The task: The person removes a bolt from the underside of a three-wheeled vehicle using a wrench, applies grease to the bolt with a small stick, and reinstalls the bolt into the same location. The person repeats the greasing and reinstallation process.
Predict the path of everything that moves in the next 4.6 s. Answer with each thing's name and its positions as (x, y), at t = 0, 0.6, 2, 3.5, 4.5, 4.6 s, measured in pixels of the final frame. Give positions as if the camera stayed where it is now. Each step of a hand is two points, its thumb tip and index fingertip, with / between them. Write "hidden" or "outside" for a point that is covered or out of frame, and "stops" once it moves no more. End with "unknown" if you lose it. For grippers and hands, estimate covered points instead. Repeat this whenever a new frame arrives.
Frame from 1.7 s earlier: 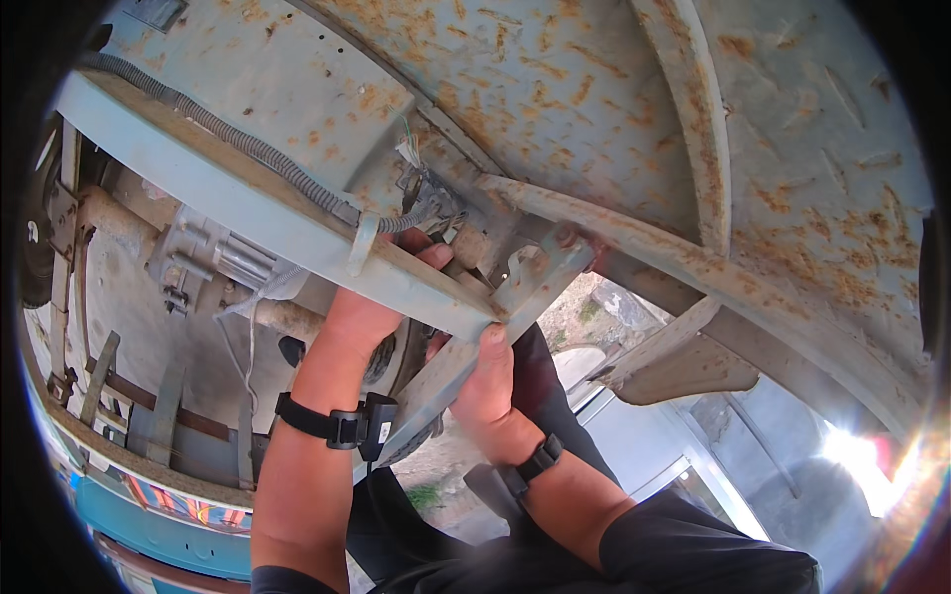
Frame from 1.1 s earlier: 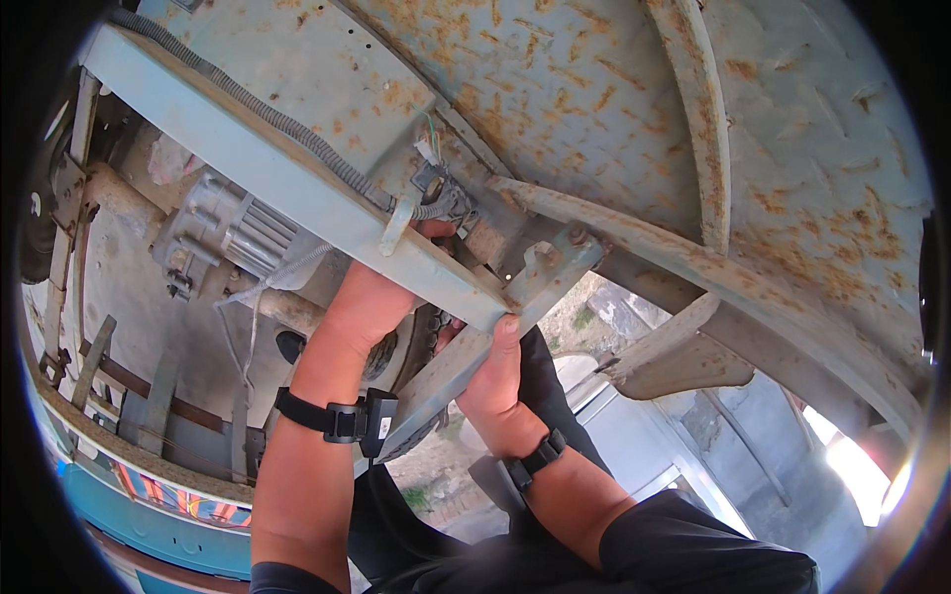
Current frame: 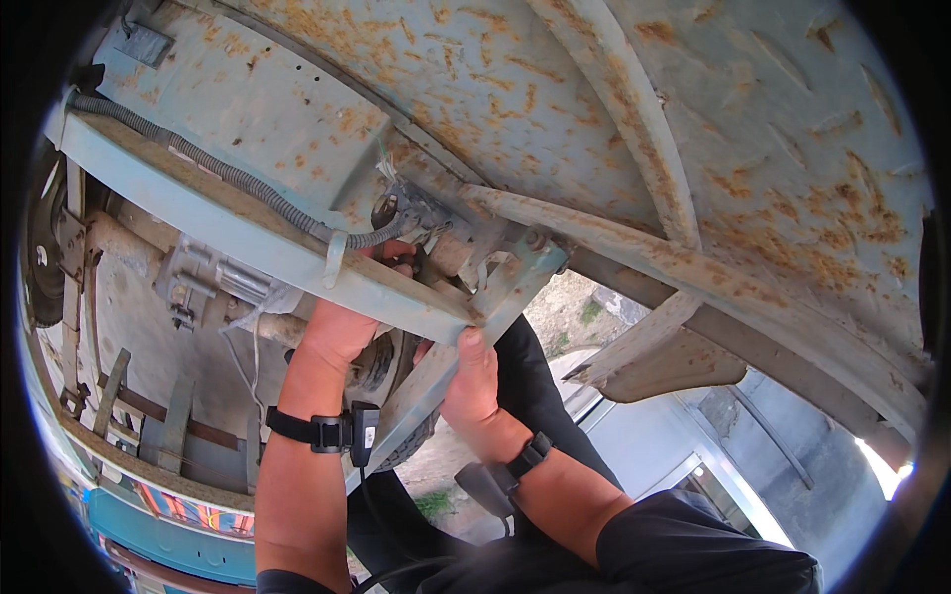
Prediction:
large rusty open-end wrench: hidden hidden (281, 361) (319, 425) (331, 430) (330, 429)
left hand: (408, 272)/(411, 256) (404, 272)/(403, 250) (310, 389)/(313, 373) (341, 419)/(343, 408) (355, 428)/(351, 419) (357, 428)/(353, 419)
right hand: (479, 330)/(433, 314) (475, 329)/(431, 310) (539, 285)/(491, 259) (459, 298)/(444, 283) (469, 326)/(447, 325) (469, 329)/(450, 343)

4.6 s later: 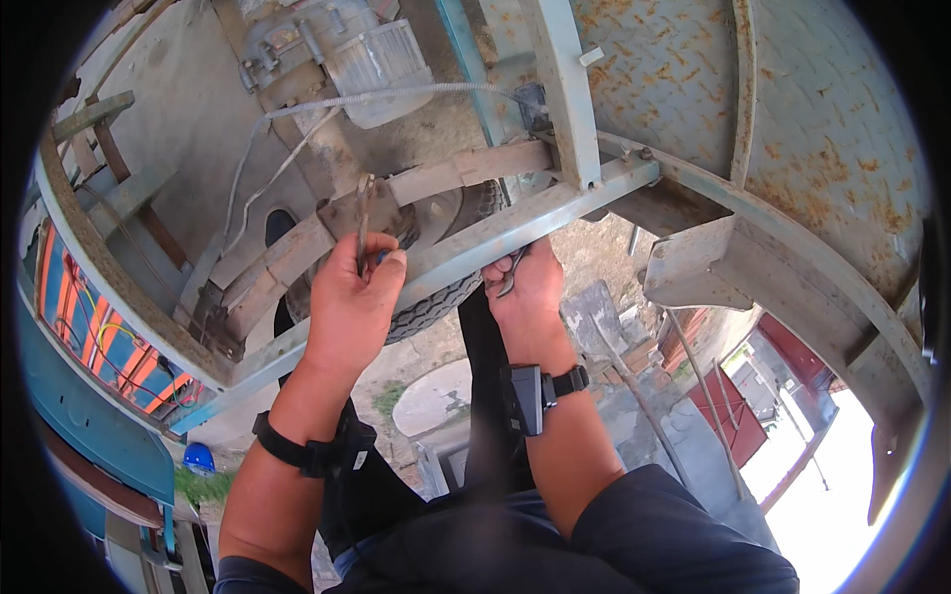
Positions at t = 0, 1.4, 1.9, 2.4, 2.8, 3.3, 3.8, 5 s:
large rusty open-end wrench: (361, 249) (361, 254) (361, 253) (357, 254) (355, 264) (391, 405) (316, 483) (367, 565)
small rusty flanged nut: hidden (384, 255) (384, 254) (380, 254) (396, 296) (433, 380) (357, 486) hidden
left hand: (400, 257)/(394, 250) (403, 256)/(395, 248) (401, 257)/(394, 249) (399, 256)/(393, 246) (390, 249)/(392, 245) (412, 395)/(434, 349) (365, 500)/(357, 472) (369, 564)/(363, 557)
right hand: (537, 222)/(517, 225) (534, 226)/(517, 233) (535, 222)/(517, 232) (544, 228)/(514, 219) (573, 240)/(543, 231) (575, 286)/(550, 254) (514, 425)/(505, 382) outside

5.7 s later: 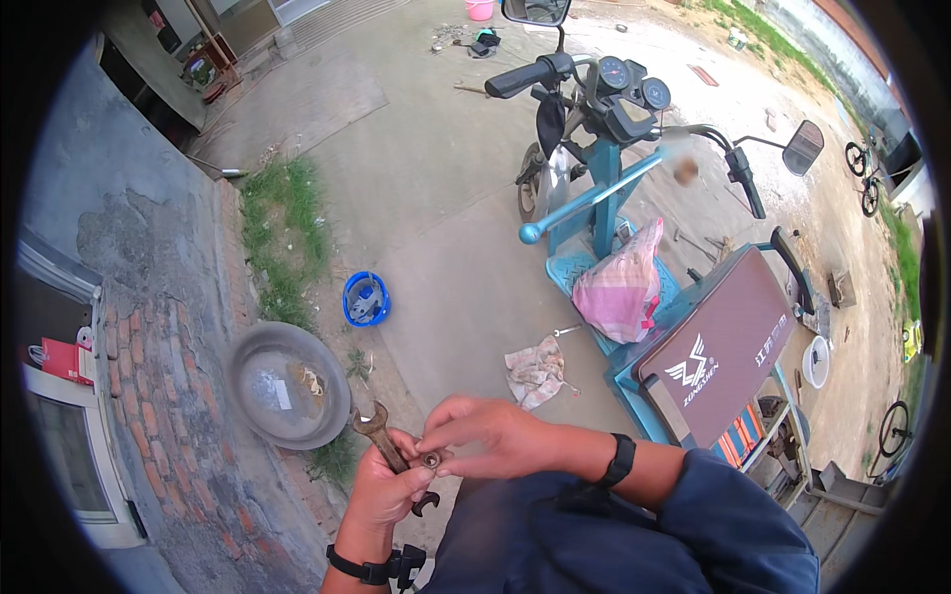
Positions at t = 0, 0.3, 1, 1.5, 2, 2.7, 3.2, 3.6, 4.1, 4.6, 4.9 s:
large rusty open-end wrench: (395, 459) (337, 362) (315, 204) (326, 159) (413, 58) (524, 26) (604, 35) (653, 67) (673, 122) (655, 155) (652, 160)
small rusty flanged nut: (431, 460) (368, 341) (341, 89) (429, 25) (524, 9) (614, 24) (658, 43) (690, 87) (684, 134) (686, 155) (692, 161)
left hand: (427, 471)/(412, 450) (356, 361)/(354, 354) (322, 206)/(322, 213) (331, 158)/(328, 165) (416, 59)/(417, 61) (524, 28)/(527, 31) (602, 37)/(604, 40) (650, 67)/(653, 71) (669, 121)/(672, 126) (651, 154)/(653, 158) (648, 159)/(649, 163)
right hand: (448, 469)/(421, 447) (372, 336)/(354, 313) (343, 91)/(340, 87) (428, 26)/(427, 25) (521, 10)/(527, 9) (612, 22)/(619, 26) (655, 41)/(661, 46) (689, 83)/(692, 90) (684, 132)/(685, 137) (686, 153)/(687, 159) (692, 159)/(693, 165)

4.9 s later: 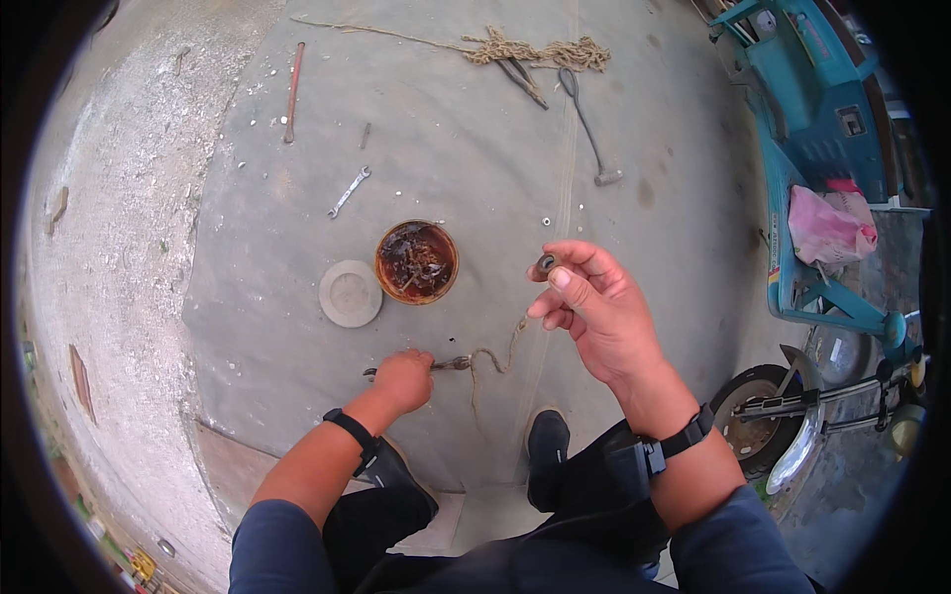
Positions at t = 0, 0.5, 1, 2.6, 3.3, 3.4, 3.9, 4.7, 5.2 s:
small rusty flanged nut: (544, 266) (527, 222) (533, 212) hidden (556, 200) (554, 200) (556, 201) (557, 203) (509, 216)
left hand: (428, 376)/(426, 364) (404, 297)/(377, 299) (399, 281)/(382, 288) (420, 245)/(427, 242) (420, 239)/(424, 234) (424, 240)/(427, 236) (413, 241)/(415, 236) (410, 248)/(413, 243) (347, 280)/(352, 271)
right hand: (554, 269)/(545, 246) (540, 227)/(529, 208) (543, 217)/(532, 197) unknown

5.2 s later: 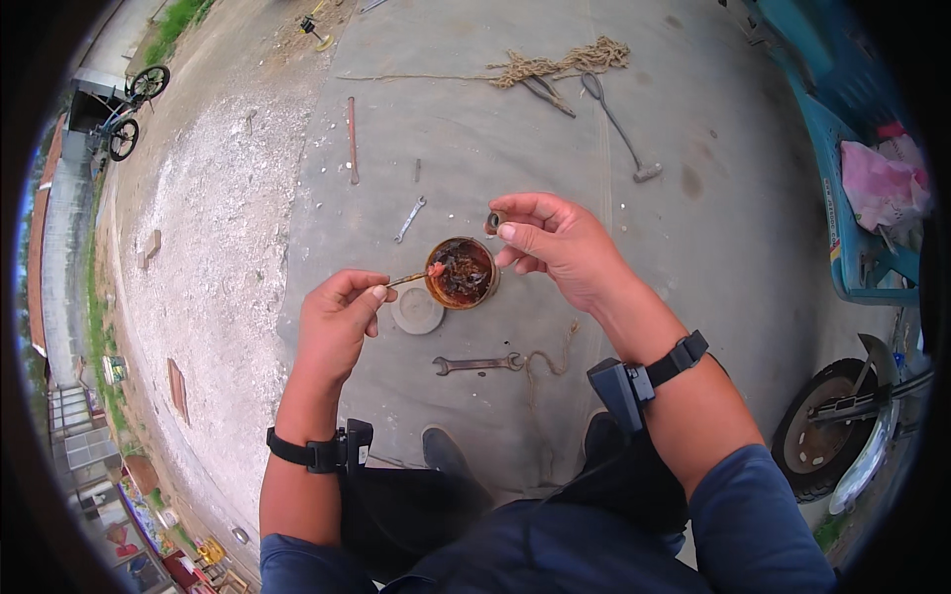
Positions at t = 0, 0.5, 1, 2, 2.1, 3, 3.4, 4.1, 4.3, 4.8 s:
small rusty flanged nut: (493, 223) (467, 281) (459, 289) (461, 274) (461, 274) (454, 285) (462, 273) (448, 295) (446, 294) (460, 277)
thin grease stick: (410, 278) (417, 316) (416, 313) (411, 300) (411, 300) (416, 308) (405, 312) (409, 316) (409, 314) (397, 306)
left hand: (379, 288)/(386, 281) (379, 327)/(392, 320) (385, 318)/(398, 315) (381, 322)/(391, 305) (382, 323)/(393, 306) (389, 327)/(400, 315) (371, 327)/(383, 317) (385, 335)/(394, 320) (380, 335)/(391, 319) (363, 328)/(375, 315)
right hand: (501, 226)/(492, 210) (481, 291)/(460, 266) (470, 304)/(448, 276) (468, 282)/(452, 263) (468, 281)/(452, 263) (459, 290)/(444, 272) (470, 275)/(452, 259) (451, 289)/(437, 287) (450, 293)/(436, 286) (467, 272)/(449, 264)

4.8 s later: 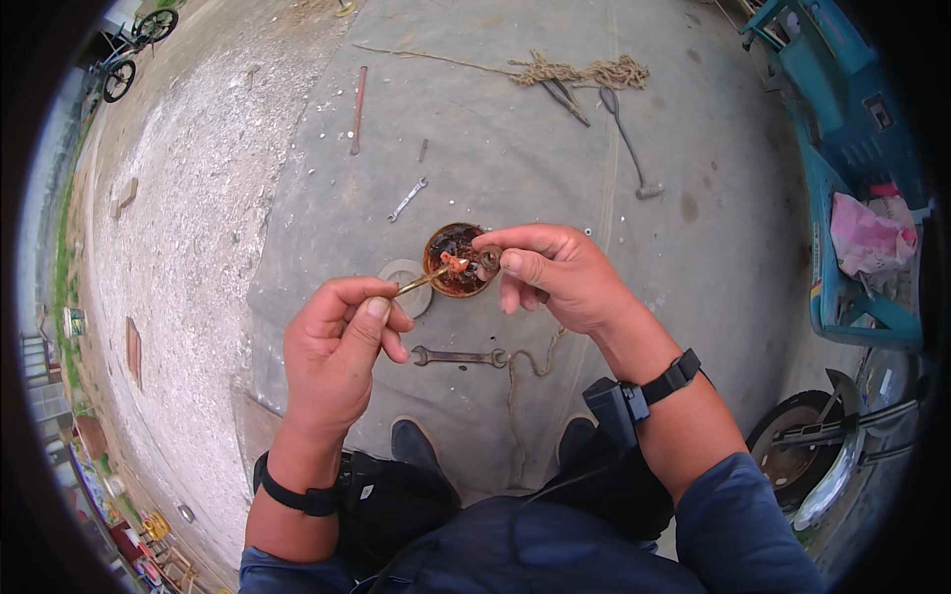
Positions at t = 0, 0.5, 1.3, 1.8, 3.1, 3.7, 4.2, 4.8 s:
small rusty flanged nut: (489, 260) (508, 237) (503, 249) (488, 263) (530, 226) (529, 225) (565, 257) hidden
thin grease stick: (421, 281) (410, 275) (435, 282) (441, 286) (425, 273) (448, 297) hidden hidden
left hand: (379, 301)/(393, 289) (371, 296)/(385, 281) (395, 304)/(410, 283) (406, 304)/(422, 286) (414, 282)/(419, 273) (450, 300)/(442, 296) (421, 332)/(404, 332) (303, 534)/(281, 487)
right hand: (502, 255)/(476, 246) (526, 236)/(493, 219) (514, 258)/(494, 230) (498, 276)/(479, 247) (532, 244)/(527, 214) (531, 241)/(525, 211) (586, 265)/(559, 233) unknown

